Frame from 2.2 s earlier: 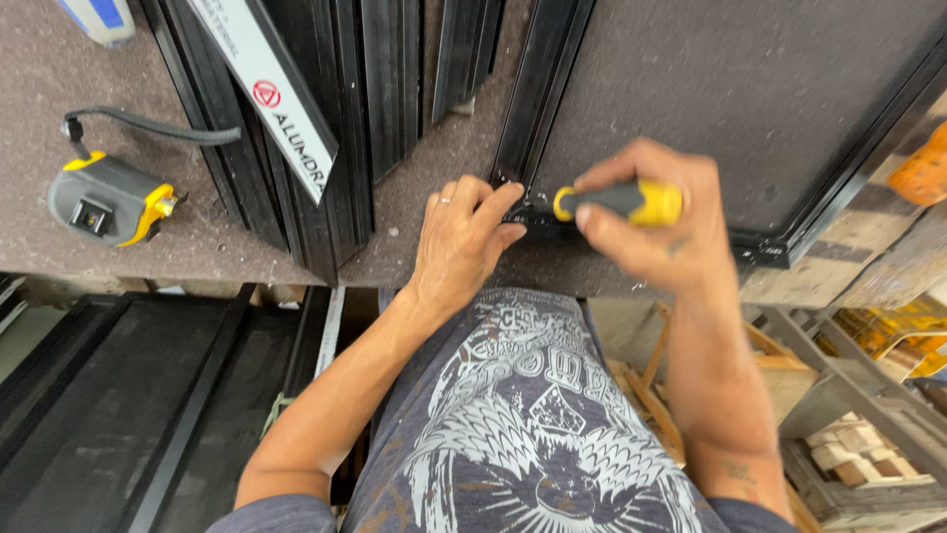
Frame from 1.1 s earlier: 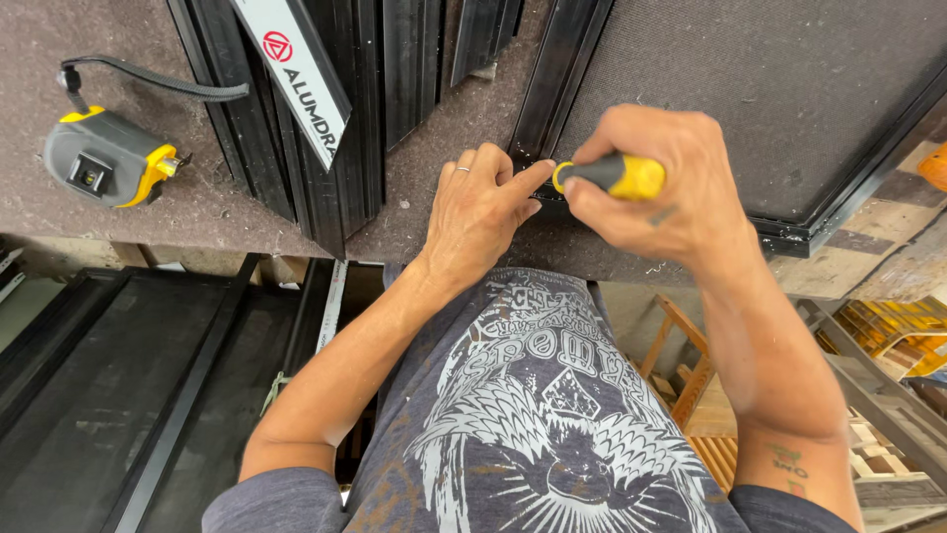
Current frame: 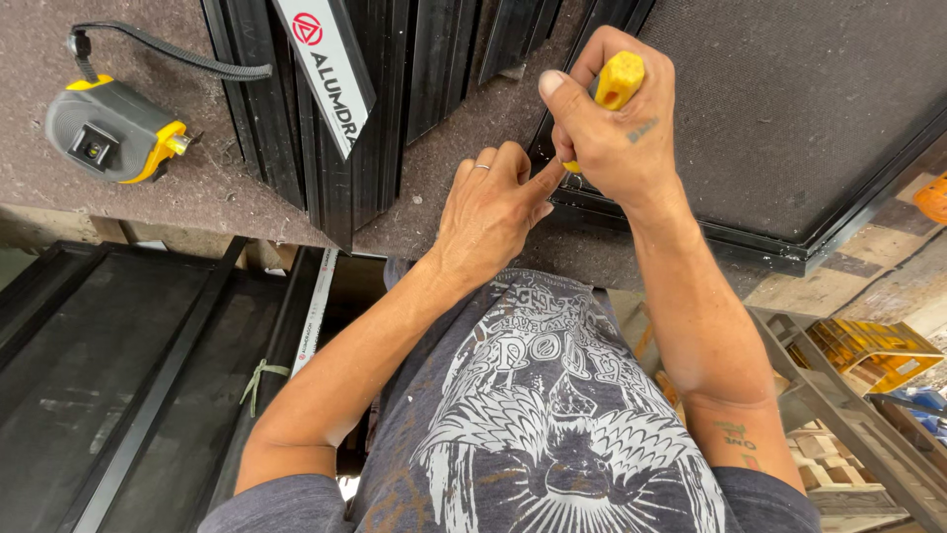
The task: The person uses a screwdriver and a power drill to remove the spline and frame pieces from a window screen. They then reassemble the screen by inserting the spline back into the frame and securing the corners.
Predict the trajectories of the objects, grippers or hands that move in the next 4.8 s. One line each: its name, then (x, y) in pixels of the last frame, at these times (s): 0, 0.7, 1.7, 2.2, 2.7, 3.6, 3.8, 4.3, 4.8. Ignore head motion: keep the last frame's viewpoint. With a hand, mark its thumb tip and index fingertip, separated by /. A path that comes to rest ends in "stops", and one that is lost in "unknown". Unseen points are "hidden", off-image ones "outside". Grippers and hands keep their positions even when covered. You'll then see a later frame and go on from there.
yellow and gray screwdriver: (601, 110) (613, 240) (627, 108) (614, 135) (649, 201) (581, 191) (579, 181) (554, 143) (548, 205)
left hand: (546, 207)/(567, 160) (542, 209)/(552, 135) (542, 206)/(571, 157) (542, 202)/(575, 165) (544, 208)/(555, 142) (551, 196)/(563, 146) (550, 200)/(551, 185) (544, 203)/(545, 182) (539, 204)/(543, 179)
right hand: (551, 74)/(581, 103) (602, 252)/(626, 248) (589, 72)/(617, 85) (575, 104)/(604, 116) (658, 195)/(673, 198) (537, 163)/(563, 181) (537, 155)/(564, 176) (519, 124)/(544, 144) (516, 178)/(537, 191)

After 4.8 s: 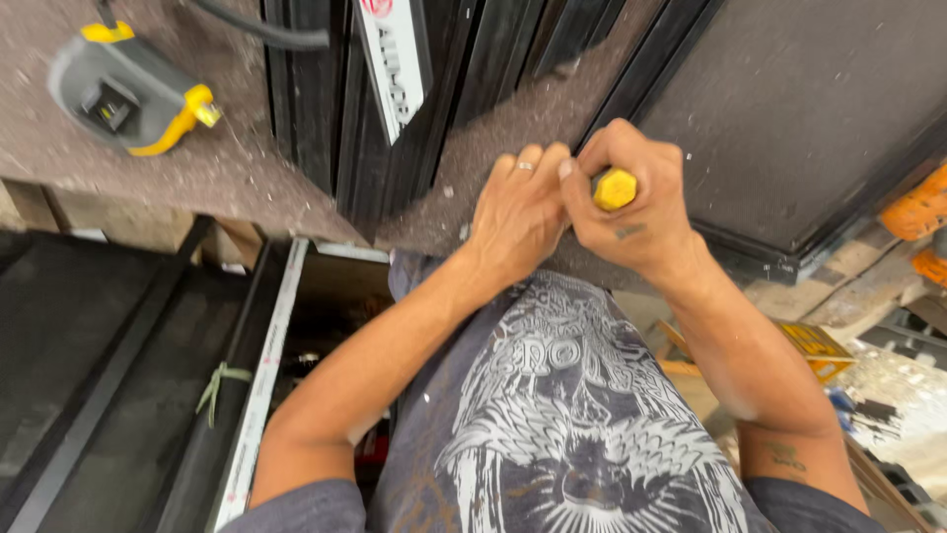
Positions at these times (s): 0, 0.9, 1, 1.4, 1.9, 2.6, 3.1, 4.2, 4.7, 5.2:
yellow and gray screwdriver: (607, 190) (790, 239) (674, 234) (618, 235) (611, 230) (633, 247) (610, 268) (729, 310) (711, 253) (614, 251)
left hand: (577, 193)/(583, 168) (581, 202)/(598, 163) (589, 193)/(593, 175) (550, 204)/(558, 199) (526, 188)/(516, 183) (528, 203)/(538, 194) (559, 237)/(563, 226) (516, 279)/(538, 261) (581, 234)/(634, 189) (583, 223)/(620, 181)
right hand: (573, 162)/(598, 176) (744, 214)/(773, 208) (634, 233)/(657, 217) (594, 244)/(625, 229) (598, 251)/(619, 227) (617, 261)/(642, 242) (597, 275)/(618, 258) (743, 311)/(721, 286) (728, 258)/(704, 245) (588, 223)/(612, 232)

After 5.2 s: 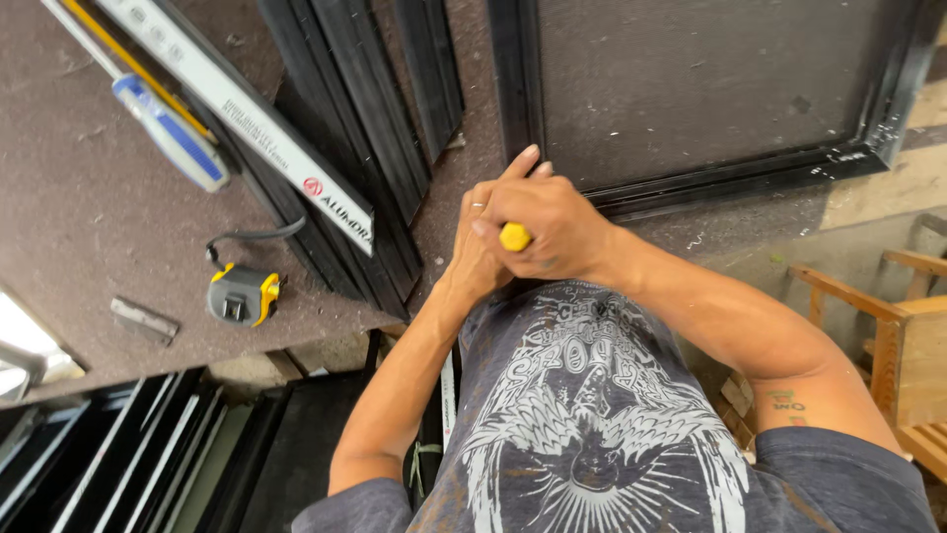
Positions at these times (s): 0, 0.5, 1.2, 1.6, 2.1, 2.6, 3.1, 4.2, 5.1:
yellow and gray screwdriver: (515, 232) (505, 249) (518, 255) (545, 267) (545, 257) (522, 260) (552, 274) (594, 272) (747, 252)
left hand: (540, 215)/(546, 167) (509, 214)/(518, 179) (551, 223)/(537, 169) (559, 238)/(532, 169) (544, 232)/(558, 196) (538, 238)/(550, 198) (545, 247)/(555, 200) (553, 241)/(566, 207) (566, 233)/(569, 213)
right hand: (477, 221)/(499, 219) (450, 251)/(474, 245) (466, 268)/(480, 265) (487, 290)/(525, 287) (495, 279)/(514, 267) (480, 274)/(492, 270) (500, 300)/(522, 295) (578, 289)/(589, 288) (802, 243)/(775, 243)

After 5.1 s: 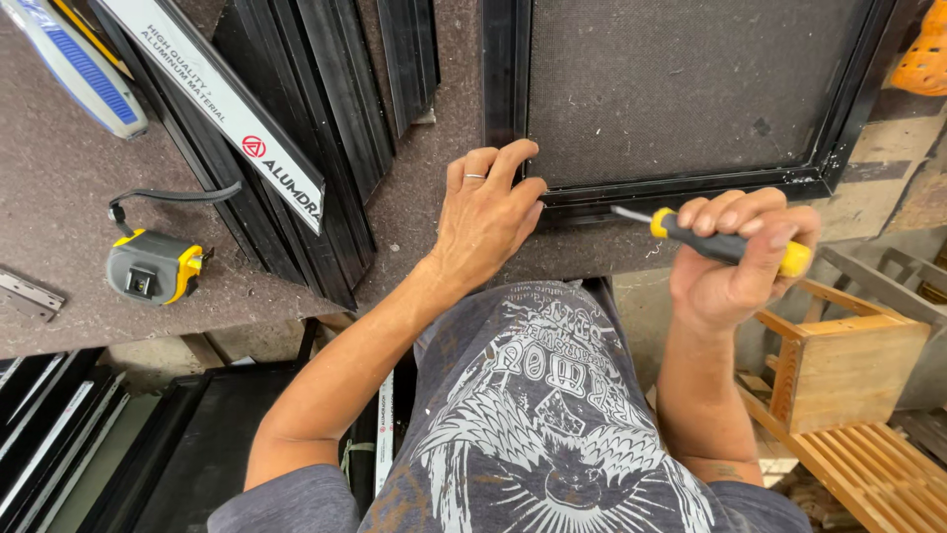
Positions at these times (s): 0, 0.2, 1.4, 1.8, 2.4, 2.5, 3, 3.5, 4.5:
yellow and gray screwdriver: (716, 240) (697, 243) (550, 210) (536, 176) (708, 228) (730, 179) (703, 253) (724, 230) (668, 205)
left hand: (535, 211)/(540, 189) (540, 209)/(542, 191) (554, 226)/(549, 214) (550, 235)/(547, 211) (552, 239)/(561, 215) (564, 227)/(566, 208) (558, 206)/(562, 200) (578, 202)/(580, 195) (613, 171)/(608, 161)
right hand: (771, 233)/(742, 234) (744, 230)/(726, 242) (512, 217)/(537, 203) (484, 179)/(519, 176) (788, 152)/(744, 177) (806, 192)/(757, 193) (734, 292)/(705, 251) (729, 247)/(715, 215) (638, 208)/(656, 179)

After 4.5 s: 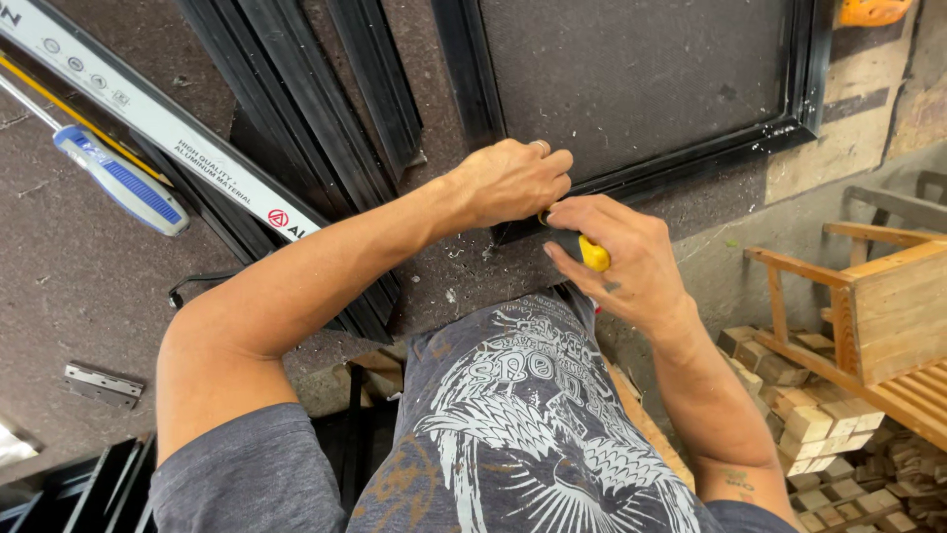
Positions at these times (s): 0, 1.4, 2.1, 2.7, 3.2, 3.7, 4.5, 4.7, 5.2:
yellow and gray screwdriver: (579, 240) (567, 238) (584, 236) (576, 254) (567, 257) (631, 222) (611, 239) (608, 240) (601, 247)
gray rubber spline: hidden hidden hidden hidden (584, 175) (585, 180) (618, 176) (665, 167) (863, 116)
left hand: (550, 195)/(543, 187) (543, 189)/(539, 181) (540, 197)/(544, 201) (565, 195)/(560, 191) (589, 173)/(594, 172) (589, 180)/(591, 174) (627, 176)/(632, 173) (675, 163)/(683, 164) (854, 113)/(868, 109)
right hand: (553, 246)/(560, 219) (548, 242)/(552, 220) (557, 242)/(575, 212) (552, 254)/(560, 231) (545, 262)/(555, 236) (601, 229)/(621, 198) (574, 232)/(603, 208) (571, 235)/(600, 212) (564, 245)/(591, 219)

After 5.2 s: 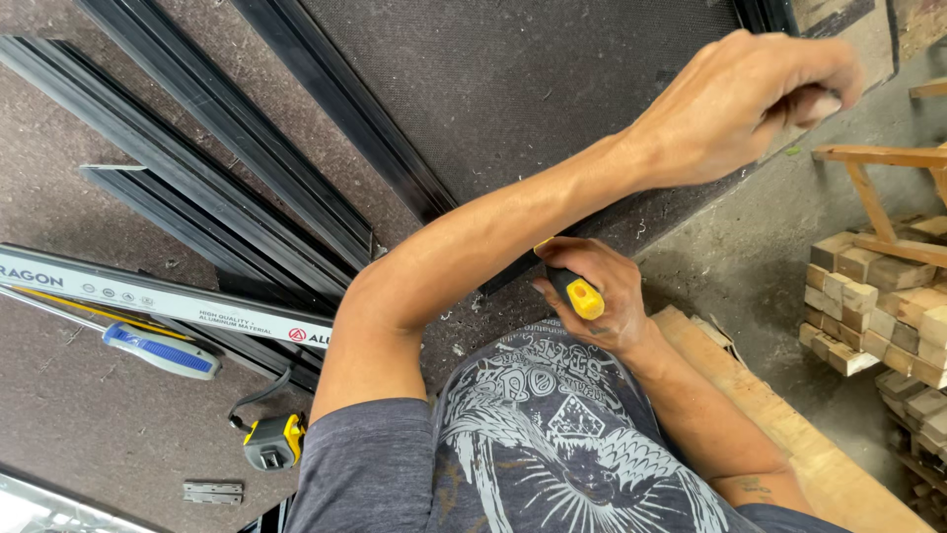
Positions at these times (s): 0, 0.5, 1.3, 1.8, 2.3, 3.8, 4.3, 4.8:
yellow and gray screwdriver: (570, 283) (674, 259) (640, 243) (628, 241) (695, 207) (669, 223) (662, 231) (687, 216)
gray rubber spline: (817, 110) (632, 155) (696, 171) (849, 106) (716, 152) (852, 126) outside (753, 98)
left hand: (808, 108)/(819, 104) (588, 175)/(608, 155) (668, 184)/(664, 176) (813, 118)/(815, 109) (668, 141)/(680, 132) (882, 121)/(883, 107) outside (686, 146)/(729, 127)
right hand: (537, 284)/(553, 260) (647, 259)/(676, 234) (601, 236)/(630, 216) (588, 237)/(615, 220) (665, 205)/(691, 177) (628, 214)/(653, 199) (625, 221)/(647, 201) (652, 221)/(677, 187)

